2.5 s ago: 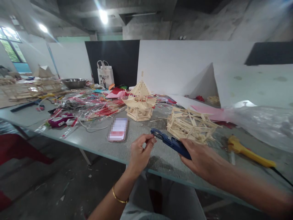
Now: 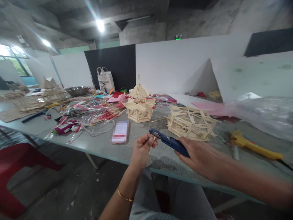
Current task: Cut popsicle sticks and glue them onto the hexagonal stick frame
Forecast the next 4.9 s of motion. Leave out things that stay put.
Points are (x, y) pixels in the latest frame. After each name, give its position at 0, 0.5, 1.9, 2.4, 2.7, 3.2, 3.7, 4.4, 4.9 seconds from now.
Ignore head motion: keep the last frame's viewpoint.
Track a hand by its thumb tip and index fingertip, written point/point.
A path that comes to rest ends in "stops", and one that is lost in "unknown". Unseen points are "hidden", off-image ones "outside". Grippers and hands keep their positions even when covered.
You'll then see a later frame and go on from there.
left hand: (154, 136)/(156, 143) (154, 137)/(157, 141) (153, 138)/(156, 140) (155, 138)/(155, 147) (155, 140)/(156, 147) (153, 141)/(155, 147) (152, 142)/(155, 148) (155, 141)/(156, 144) (158, 147)/(152, 150)
right hand: (178, 151)/(177, 149) (177, 152)/(178, 150) (177, 151)/(180, 151) (180, 154)/(180, 152) (181, 156)/(181, 155) (179, 157)/(178, 155) (177, 156)/(178, 154) (180, 152)/(180, 149) (180, 155)/(179, 151)

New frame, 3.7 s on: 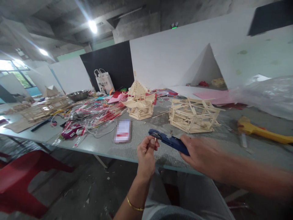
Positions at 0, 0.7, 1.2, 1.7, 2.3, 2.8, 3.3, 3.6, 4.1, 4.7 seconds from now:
blue cutting pliers: (170, 141) (172, 137) (169, 140) (170, 141) (169, 141) (168, 141) (168, 140) (168, 136) (159, 128) (174, 135)
short wooden stick piece: (155, 141) (155, 138) (154, 141) (155, 142) (156, 143) (156, 142) (155, 139) (158, 139) (148, 140) (170, 140)
left hand: (154, 138)/(158, 144) (156, 137)/(158, 140) (159, 143)/(155, 147) (159, 143)/(155, 147) (157, 140)/(156, 147) (157, 138)/(157, 144) (156, 136)/(158, 139) (159, 139)/(160, 141) (149, 138)/(151, 140) (168, 142)/(171, 145)

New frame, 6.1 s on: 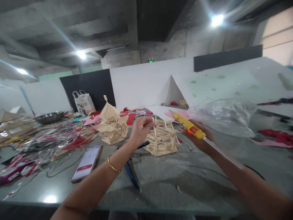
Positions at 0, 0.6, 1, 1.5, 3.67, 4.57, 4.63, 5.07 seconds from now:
yellow hot glue gun: (190, 127) (189, 138) (188, 139) (187, 139) (184, 144) (203, 144) (198, 143) (198, 143)
short wooden stick piece: (154, 127) (156, 124) (157, 124) (157, 125) (152, 123) (160, 117) (160, 117) (161, 122)
left hand: (155, 123)/(153, 124) (155, 126)/(156, 127) (156, 126)/(157, 128) (156, 127)/(158, 129) (150, 120)/(149, 123) (160, 119)/(159, 120) (161, 119)/(160, 120) (162, 123)/(162, 124)
right hand: (181, 132)/(183, 130) (179, 141)/(180, 139) (177, 142)/(181, 142) (176, 143)/(180, 142) (172, 144)/(174, 141) (209, 145)/(204, 142) (207, 142)/(201, 136) (181, 120)/(179, 123)

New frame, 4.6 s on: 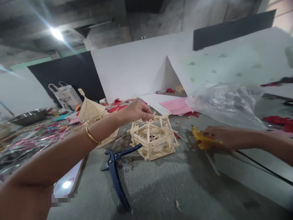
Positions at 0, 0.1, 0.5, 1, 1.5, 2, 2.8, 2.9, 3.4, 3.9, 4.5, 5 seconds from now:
short wooden stick piece: (153, 116) (154, 115) (156, 120) (156, 124) (157, 127) (159, 128) hidden hidden hidden hidden hidden hidden
left hand: (154, 118)/(153, 120) (155, 118)/(154, 119) (157, 122)/(156, 123) (156, 125)/(156, 128) (155, 128)/(156, 130) (155, 130)/(157, 130) (150, 128)/(157, 130) (151, 128)/(157, 130) (156, 131)/(157, 132) (154, 126)/(156, 129) (103, 165)/(110, 164) unknown
right hand: (212, 142)/(206, 137) (210, 138)/(202, 131) (181, 118)/(178, 121) unknown

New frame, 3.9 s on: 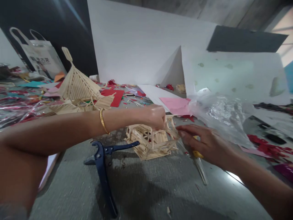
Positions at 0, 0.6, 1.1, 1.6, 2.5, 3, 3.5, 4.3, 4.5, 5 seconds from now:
short wooden stick piece: hidden hidden hidden hidden (163, 134) (162, 124) (159, 125) (159, 128) (160, 128) hidden
left hand: (160, 127)/(160, 129) (95, 178)/(103, 172) unknown
right hand: (182, 132)/(176, 132) (171, 200)/(180, 209) (159, 200)/(156, 191) (187, 192)/(182, 186) (200, 137)/(191, 130) (204, 156)/(198, 152) (204, 156)/(198, 146) (203, 157)/(196, 150) (203, 157)/(196, 149) (204, 155)/(195, 148)

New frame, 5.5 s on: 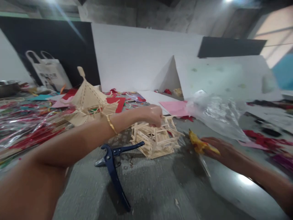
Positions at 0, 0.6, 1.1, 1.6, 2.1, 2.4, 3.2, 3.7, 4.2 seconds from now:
blue cutting pliers: (114, 165) (114, 165) (110, 161) (133, 180) (141, 164) (141, 157) (134, 151) stops
short wooden stick piece: hidden (122, 126) (74, 155) (92, 133) (98, 139) (106, 140) (112, 151) (113, 149) (113, 148)
left hand: (157, 126)/(157, 128) (124, 132)/(120, 138) (72, 151)/(73, 155) (88, 132)/(90, 136) (100, 145)/(101, 144) (106, 149)/(107, 146) (107, 159)/(107, 160) (108, 156)/(108, 158) (108, 155)/(108, 157)
right hand: (203, 148)/(197, 142) (122, 202)/(125, 163) (114, 174)/(116, 163) (138, 192)/(122, 176) (133, 176)/(127, 162) (135, 170)/(132, 162) (137, 167)/(134, 147) (136, 167)/(134, 151) (137, 167)/(135, 151)

